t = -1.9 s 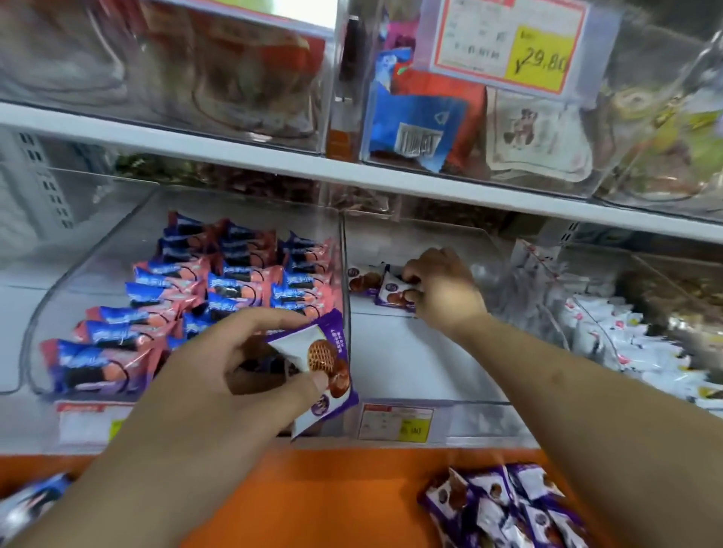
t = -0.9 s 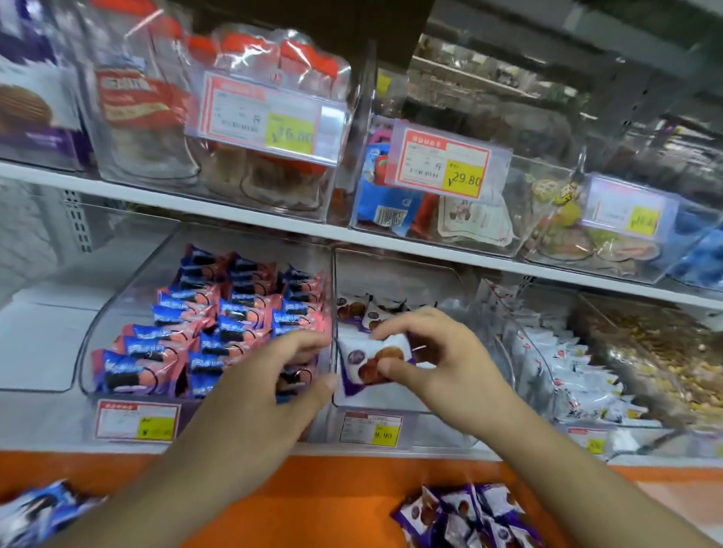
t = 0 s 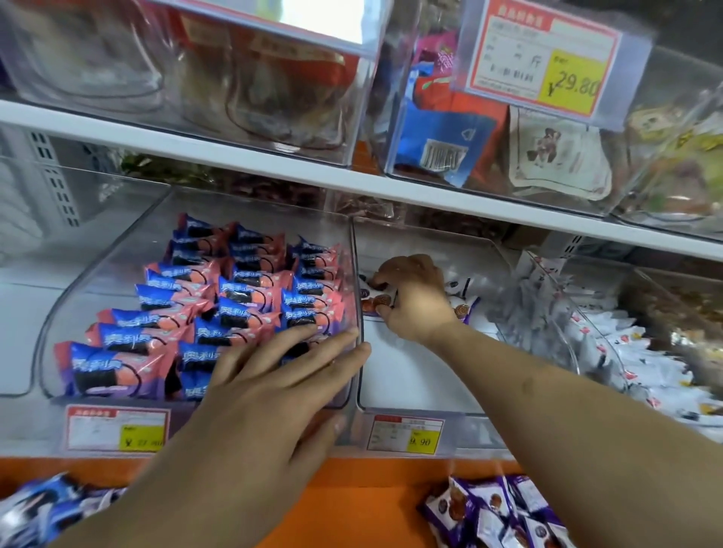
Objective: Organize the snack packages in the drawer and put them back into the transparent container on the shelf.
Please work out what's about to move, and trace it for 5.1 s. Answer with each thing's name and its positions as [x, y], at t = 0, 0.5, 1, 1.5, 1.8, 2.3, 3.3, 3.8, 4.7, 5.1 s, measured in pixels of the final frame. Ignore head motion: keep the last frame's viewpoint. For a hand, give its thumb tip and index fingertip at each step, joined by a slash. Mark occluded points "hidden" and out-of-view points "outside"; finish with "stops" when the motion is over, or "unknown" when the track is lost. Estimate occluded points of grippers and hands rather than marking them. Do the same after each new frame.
purple and white cookie packet: hidden hidden outside outside outside outside [362, 433] [353, 401] [457, 325] [447, 320]
purple and white cookie packet: hidden hidden hidden hidden outside [526, 503] [509, 431] [469, 469] [615, 375] [639, 381]
left hand: [338, 428]/[355, 372] [356, 425]/[377, 329] unknown
right hand: [383, 309]/[376, 285] [387, 316]/[380, 281] outside/[513, 518] outside/[558, 540] outside [552, 537]/[539, 510] [501, 483]/[504, 445] [467, 525]/[504, 412] [643, 379]/[678, 350] [670, 385]/[701, 359]

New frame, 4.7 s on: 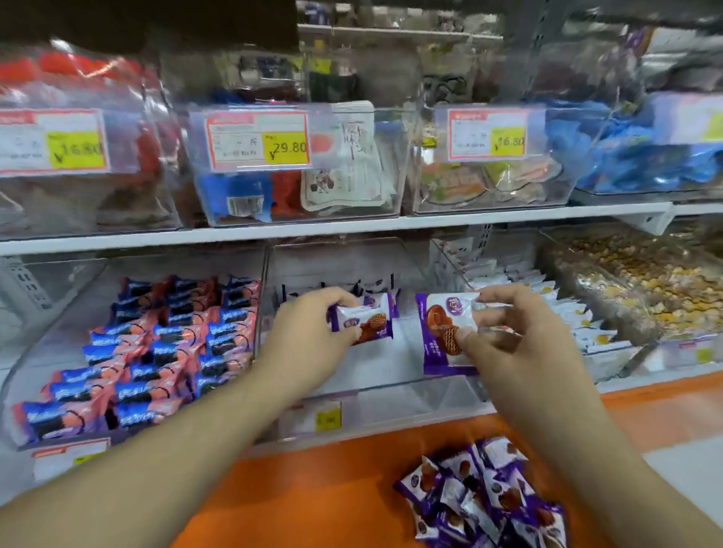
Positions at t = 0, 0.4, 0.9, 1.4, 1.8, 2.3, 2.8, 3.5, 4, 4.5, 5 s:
purple and white cookie packet: [365, 319] [385, 314] [387, 313] [385, 306] stops
purple and white cookie packet: [448, 331] [476, 330] [455, 345] [380, 323] [392, 320] [393, 320] [386, 330] stops
purple and white cookie packet: hidden hidden hidden hidden hidden hidden hidden [499, 499] [447, 502] [329, 479] [313, 404]
purple and white cookie packet: hidden hidden hidden hidden hidden hidden hidden [424, 483] [378, 532] [240, 507] [221, 403]
left hand: [360, 328]/[361, 307] [382, 320]/[382, 307] [384, 299]/[393, 292] [380, 331]/[378, 305] [393, 325]/[389, 309] [392, 327]/[383, 308] [421, 397]/[419, 380] [432, 510]/[424, 466] outside/[391, 520] [286, 505]/[280, 469] [220, 430]/[210, 385]
right hand: [462, 330]/[473, 302] [490, 329]/[502, 303] [472, 339]/[479, 330] [453, 340]/[458, 293] [457, 362]/[458, 307] [456, 365]/[453, 321] [479, 418]/[476, 410] [513, 525]/[491, 477] [451, 538]/[445, 490] [304, 534]/[308, 449] [319, 418]/[318, 386]

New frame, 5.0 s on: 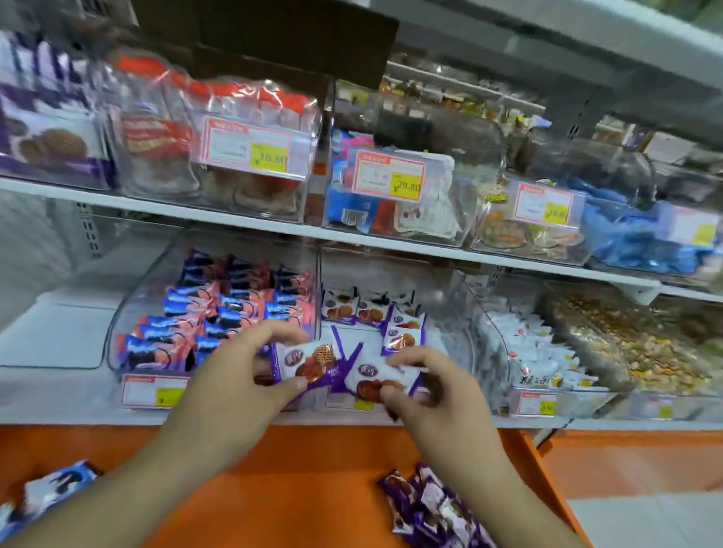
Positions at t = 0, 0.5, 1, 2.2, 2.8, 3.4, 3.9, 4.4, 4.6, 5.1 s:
purple and white cookie packet: [378, 379] [339, 318] [336, 316] hidden [341, 316] stops
purple and white cookie packet: [308, 364] [293, 339] [292, 343] [337, 330] [342, 334] stops
purple and white cookie packet: hidden hidden hidden hidden hidden [455, 514] [453, 494] [384, 391] [375, 378] [362, 363]
purple and white cookie packet: hidden hidden hidden hidden hidden outside outside [328, 427] [324, 393] [300, 371]
left hand: [306, 384]/[312, 347] [289, 357]/[283, 323] [285, 362]/[286, 321] [312, 386]/[315, 320] [340, 416]/[354, 369] outside/[437, 535] outside/[418, 524] [344, 435]/[353, 399] [361, 410]/[338, 359] [293, 384]/[297, 330]
right hand: [382, 390]/[388, 364] [345, 319]/[340, 305] [352, 296]/[344, 285] [342, 328]/[338, 316] [404, 371]/[397, 354] [463, 523]/[455, 482] [452, 512]/[457, 474] [390, 403]/[407, 383] [352, 394]/[374, 374] [358, 374]/[364, 350]

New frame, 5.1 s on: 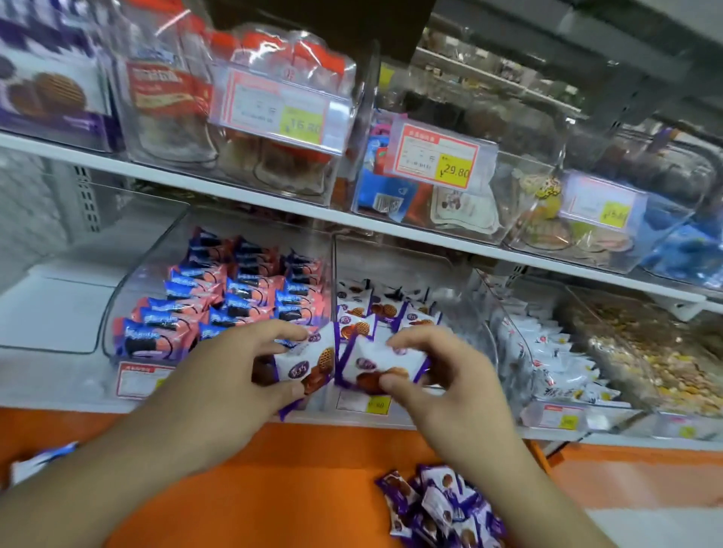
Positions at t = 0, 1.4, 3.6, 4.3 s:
purple and white cookie packet: [382, 365] [355, 328] stops
purple and white cookie packet: [307, 365] [316, 360] [353, 347] [353, 347]
purple and white cookie packet: hidden hidden outside [484, 508]
left hand: [310, 386]/[316, 326] [308, 375]/[309, 337] outside outside/[414, 535]
right hand: [382, 379]/[390, 353] [355, 332]/[361, 300] outside/[477, 530] [490, 523]/[490, 490]

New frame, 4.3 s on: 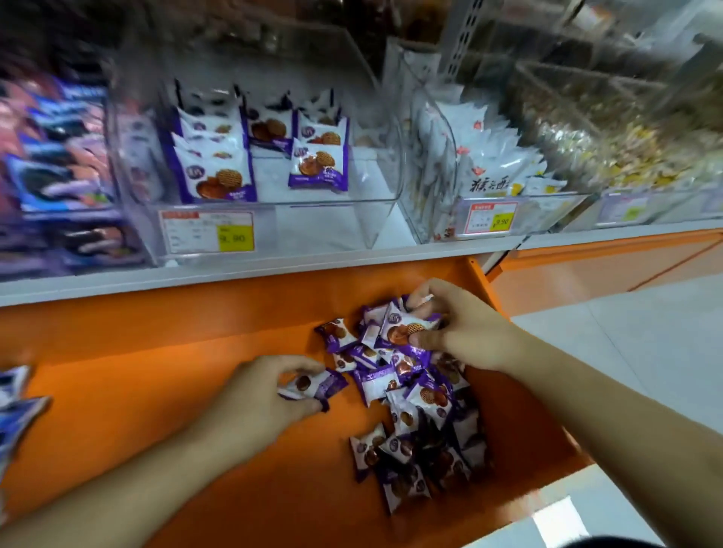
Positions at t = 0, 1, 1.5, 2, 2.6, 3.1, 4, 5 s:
purple and white cookie packet: [312, 386] outside [28, 227] [251, 143] [281, 122] [275, 133] hidden hidden
purple and white cookie packet: [407, 330] [197, 239] [237, 220] [368, 160] [398, 153] [393, 151] [289, 118] [274, 147]
left hand: [324, 405]/[330, 370] outside/[8, 201] [33, 246]/[7, 197] [251, 166]/[235, 122] [268, 125]/[274, 105] [269, 130]/[274, 110] [290, 134]/[289, 94] [259, 140]/[268, 119]
right hand: [413, 342]/[412, 312] [176, 234]/[130, 162] [227, 213]/[221, 161] [365, 145]/[379, 114] [400, 136]/[417, 112] [396, 139]/[411, 111] [388, 154]/[396, 83] [391, 171]/[396, 96]

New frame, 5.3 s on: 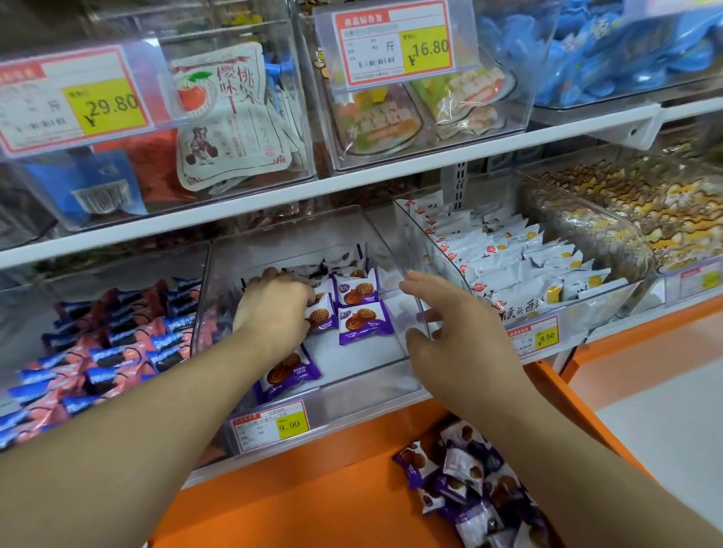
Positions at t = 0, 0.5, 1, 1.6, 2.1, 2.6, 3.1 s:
purple and white cookie packet: [365, 322] [366, 322] [364, 297] stops
purple and white cookie packet: [285, 373] [285, 373] [285, 373] [285, 373] [290, 373] [357, 333] [372, 316]
left hand: [307, 317]/[308, 298] [365, 322]/[359, 294] [359, 304]/[348, 290] [338, 327]/[332, 300] [304, 383]/[315, 339] [362, 339]/[350, 316] [367, 322]/[365, 300]

